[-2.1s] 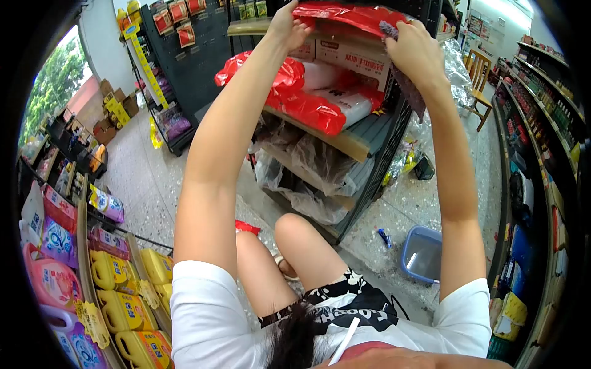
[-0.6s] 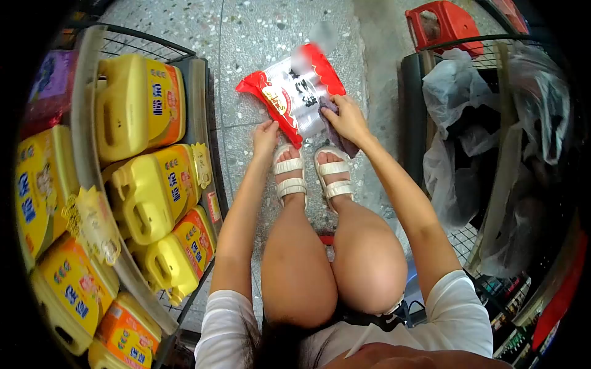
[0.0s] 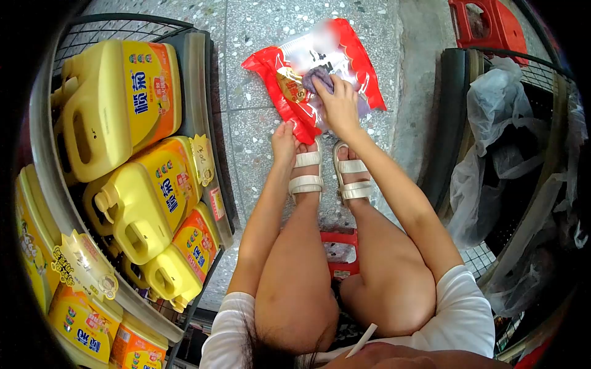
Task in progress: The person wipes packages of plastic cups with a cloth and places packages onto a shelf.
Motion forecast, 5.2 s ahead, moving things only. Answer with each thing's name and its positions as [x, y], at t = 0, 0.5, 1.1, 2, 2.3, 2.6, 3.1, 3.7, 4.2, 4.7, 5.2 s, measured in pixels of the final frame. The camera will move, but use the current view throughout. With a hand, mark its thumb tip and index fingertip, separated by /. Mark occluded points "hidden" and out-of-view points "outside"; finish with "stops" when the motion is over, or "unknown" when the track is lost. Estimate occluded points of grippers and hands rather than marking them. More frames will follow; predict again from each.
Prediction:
red and clear package of plastic cups: [314, 77] [317, 77] [312, 74] [307, 75] [317, 83] [313, 87] [315, 87] [318, 83] [316, 85] [316, 89] [316, 94]
purple cloth: [323, 83] [296, 109] [309, 119] [316, 108] [306, 105] [337, 68] [310, 69] [305, 111] [288, 105] [306, 48] [308, 48]
left hand: [287, 121]/[295, 119] [287, 120]/[293, 115] [280, 116]/[288, 109] [287, 116]/[294, 112] [308, 127]/[314, 126] [306, 132]/[313, 134] [271, 111]/[274, 106] [274, 121]/[277, 116] [274, 122]/[277, 116] [274, 122]/[278, 118] [285, 113]/[290, 113]
right hand: [322, 101]/[314, 79] [296, 124]/[290, 110] [315, 136]/[302, 119] [316, 122]/[307, 106] [305, 117]/[296, 106] [336, 73]/[328, 56] [317, 80]/[304, 63] [297, 131]/[291, 120] [290, 120]/[277, 108] [302, 55]/[291, 43] [305, 58]/[296, 44]

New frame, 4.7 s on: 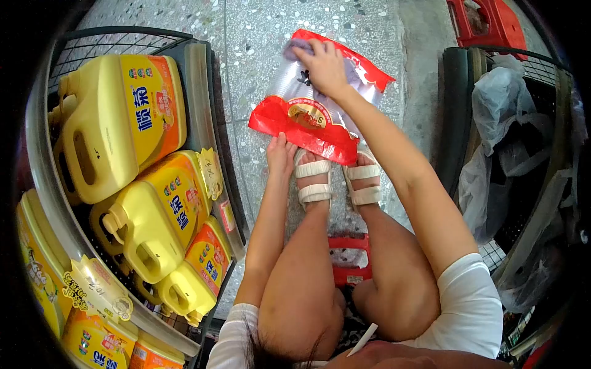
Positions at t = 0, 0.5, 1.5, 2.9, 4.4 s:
red and clear package of plastic cups: [320, 95] [321, 101] [327, 101] [313, 49] outside
purple cloth: [309, 55] [312, 55] [319, 49] [371, 96] [473, 361]
left hand: [280, 132]/[284, 127] [292, 122]/[297, 122] [302, 113]/[304, 119] [298, 83]/[292, 86] outside
right hand: [307, 63]/[294, 51] [309, 65]/[299, 52] [319, 57]/[309, 49] [377, 83]/[367, 67] [473, 357]/[482, 363]

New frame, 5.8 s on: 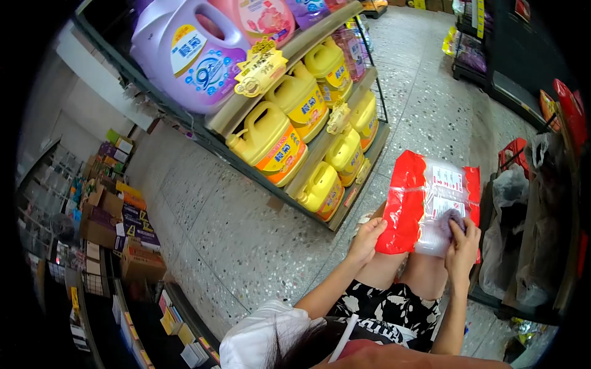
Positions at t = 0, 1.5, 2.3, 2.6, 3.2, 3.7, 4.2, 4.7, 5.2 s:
purple cloth: [452, 222] [458, 236] [424, 230] [423, 216] [434, 180] [428, 185] [457, 181] [465, 187] [431, 201]
left hand: [384, 222]/[390, 221] [384, 223]/[391, 222] [384, 222]/[390, 223] [385, 224]/[391, 227] [387, 225]/[393, 226] [397, 187]/[403, 189] stops
right hand: [457, 241]/[455, 222] [461, 253]/[458, 239] [402, 234]/[403, 228] [403, 217]/[405, 215] [406, 174]/[407, 175] [404, 182]/[406, 182] [453, 181]/[452, 181] [462, 192]/[458, 184] [424, 208]/[421, 199]

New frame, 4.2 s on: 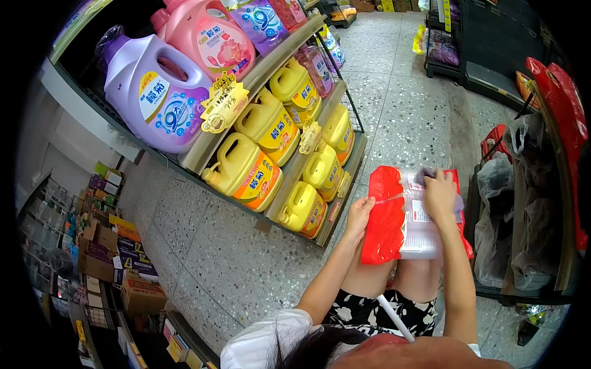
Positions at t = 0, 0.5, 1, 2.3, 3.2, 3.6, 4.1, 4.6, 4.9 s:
purple cloth: [434, 183] [442, 188] [406, 209] [403, 231] [452, 232] [452, 243] [457, 208] [453, 187] [453, 220]
left hand: [373, 198]/[378, 200] [373, 197]/[380, 198] [375, 199]/[381, 198] [372, 198]/[380, 198] [370, 202]/[370, 197] [413, 247]/[401, 215] [407, 245]/[395, 213] stops
right hand: [429, 184]/[429, 184] [439, 193]/[435, 186] [400, 216]/[396, 208] [391, 240]/[388, 226] [445, 246]/[447, 226] [445, 260]/[448, 241] [454, 216]/[451, 201] [450, 196]/[445, 185] [449, 236]/[448, 216]

